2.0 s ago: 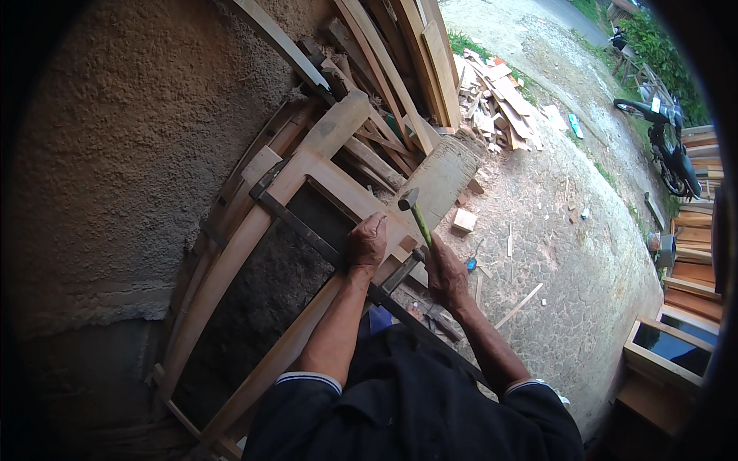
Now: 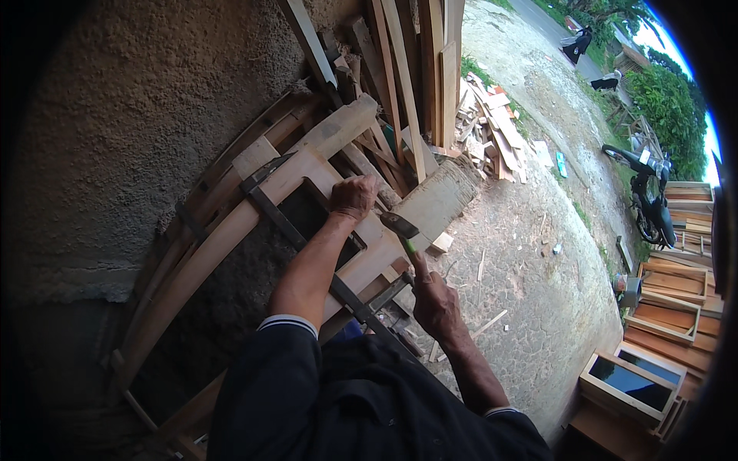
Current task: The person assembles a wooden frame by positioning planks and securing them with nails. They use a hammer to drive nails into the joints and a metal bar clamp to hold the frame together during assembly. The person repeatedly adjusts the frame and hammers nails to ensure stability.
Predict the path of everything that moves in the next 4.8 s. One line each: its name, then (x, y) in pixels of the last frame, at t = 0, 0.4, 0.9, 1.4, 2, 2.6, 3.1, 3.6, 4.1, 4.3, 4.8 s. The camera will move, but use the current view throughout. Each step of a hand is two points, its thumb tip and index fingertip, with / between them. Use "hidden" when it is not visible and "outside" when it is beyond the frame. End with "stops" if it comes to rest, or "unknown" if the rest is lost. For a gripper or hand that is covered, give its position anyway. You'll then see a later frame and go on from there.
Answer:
hammer with green handle: (407, 245) (399, 244) (402, 244) (396, 244) (397, 242) (393, 217) (384, 226) (388, 219) (389, 205) (383, 202) (378, 203)
left hand: (379, 180)/(370, 186) (379, 176)/(368, 182) (379, 175)/(368, 180) (378, 176)/(369, 182) (379, 175)/(370, 180) (378, 223)/(392, 240) (358, 238)/(376, 252) (355, 248)/(359, 252) (366, 245)/(363, 238) (373, 241)/(365, 235) (373, 239)/(372, 238)
right hand: (420, 282)/(418, 248) (416, 281)/(412, 246) (410, 283)/(411, 247) (408, 286)/(408, 248) (416, 278)/(407, 244) (384, 255)/(382, 247) (369, 268)/(369, 262) (373, 253)/(374, 251) (386, 240)/(387, 239) (385, 241)/(386, 238) (381, 241)/(377, 231)

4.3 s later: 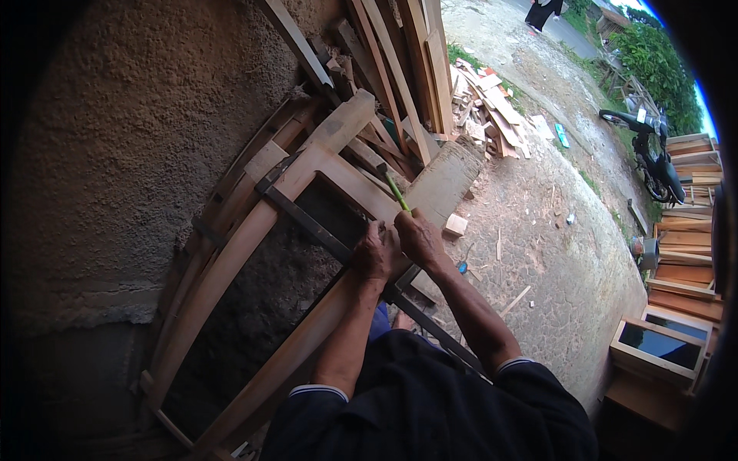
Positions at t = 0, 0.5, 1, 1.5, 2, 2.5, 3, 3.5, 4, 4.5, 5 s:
hammer with green handle: (394, 190) (389, 192) (409, 231) (407, 232) (411, 230) (407, 230) (412, 237) (410, 234) (406, 236) (422, 220) (384, 246)
left hand: (390, 229)/(382, 225) (389, 226)/(388, 227) (388, 225)/(386, 223) (383, 219)/(380, 218) (386, 171)/(376, 178) (385, 168)/(375, 175) (385, 169)/(376, 177) (385, 169)/(375, 177) (384, 170)/(377, 177) (387, 172)/(378, 180) (385, 216)/(381, 233)
right hand: (401, 227)/(402, 225) (398, 227)/(393, 218) (429, 273)/(421, 236) (420, 278)/(420, 238) (433, 274)/(420, 235) (431, 269)/(419, 234) (431, 270)/(425, 236) (430, 272)/(422, 238) (432, 274)/(418, 239) (428, 261)/(435, 230) (439, 266)/(454, 244)

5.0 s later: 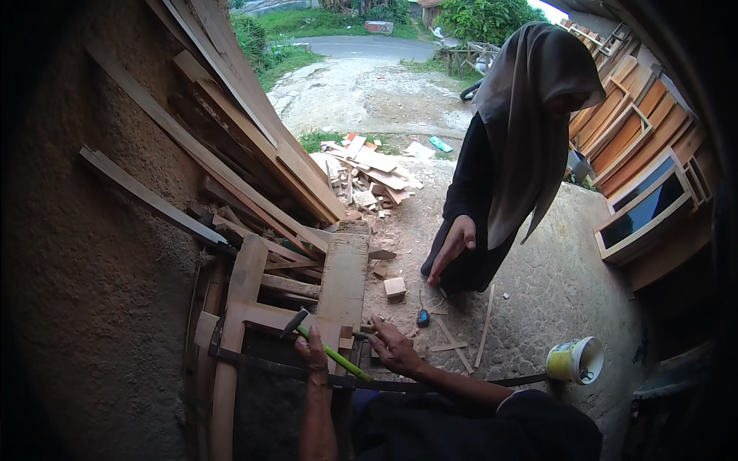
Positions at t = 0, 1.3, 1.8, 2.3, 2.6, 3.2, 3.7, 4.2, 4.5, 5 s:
hammer with green handle: (326, 349) (376, 348) (363, 314) (351, 319) (345, 315) (337, 297) (313, 291) (309, 295) (336, 306) (337, 327)
left hand: (312, 327)/(318, 341) (363, 326)/(368, 337) (343, 336)/(369, 335) (335, 335)/(358, 331) (322, 344)/(348, 345) (327, 351)/(323, 346) (326, 330)/(320, 331) stops
right hand: (374, 340)/(376, 316) (504, 317)/(513, 291) (376, 364)/(369, 348) (362, 361)/(365, 354) (355, 356)/(356, 347) (341, 333)/(343, 331) (328, 325)/(329, 321) (326, 325)/(323, 316) (355, 330)/(347, 309) (373, 349)/(350, 325)

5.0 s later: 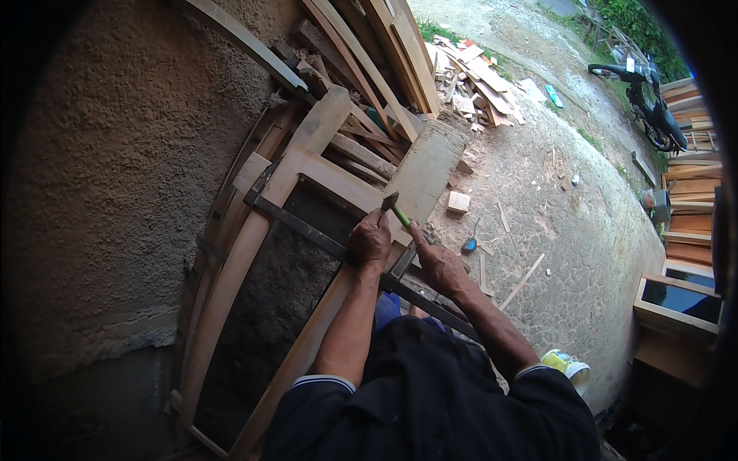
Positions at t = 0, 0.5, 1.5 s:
left hand: (383, 214)/(382, 214) (366, 171)/(363, 173) (378, 159)/(369, 167)

